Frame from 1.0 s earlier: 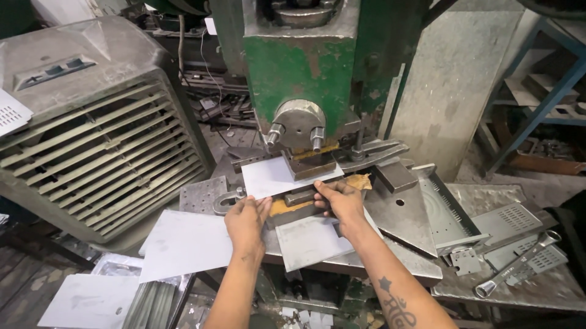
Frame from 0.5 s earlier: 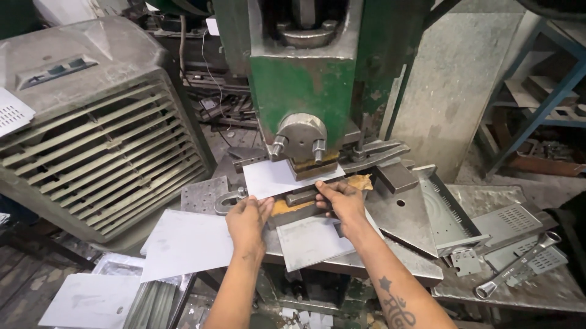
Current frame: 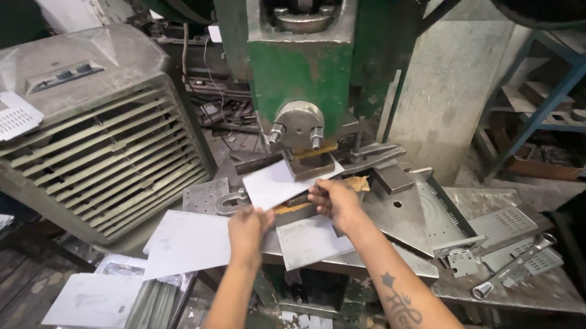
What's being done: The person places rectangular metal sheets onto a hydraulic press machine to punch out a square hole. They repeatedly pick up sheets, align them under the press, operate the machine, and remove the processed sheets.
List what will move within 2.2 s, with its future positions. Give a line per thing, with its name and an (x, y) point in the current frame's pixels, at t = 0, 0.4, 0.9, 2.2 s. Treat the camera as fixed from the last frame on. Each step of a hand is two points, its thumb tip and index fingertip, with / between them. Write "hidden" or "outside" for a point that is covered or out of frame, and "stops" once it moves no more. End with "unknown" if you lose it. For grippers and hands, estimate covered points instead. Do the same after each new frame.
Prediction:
metal sheet with square hole: (289, 180) (319, 228) (323, 233) (321, 241)
metal sheet with small round hole: (191, 244) (191, 244) (191, 244) (289, 205)
left hand: (258, 208)/(261, 205) (277, 270)/(279, 263) (232, 284)/(243, 279) (244, 227)/(251, 227)
right hand: (321, 181)/(318, 184) (340, 243)/(335, 245) (342, 244)/(341, 257) (313, 221)/(309, 218)

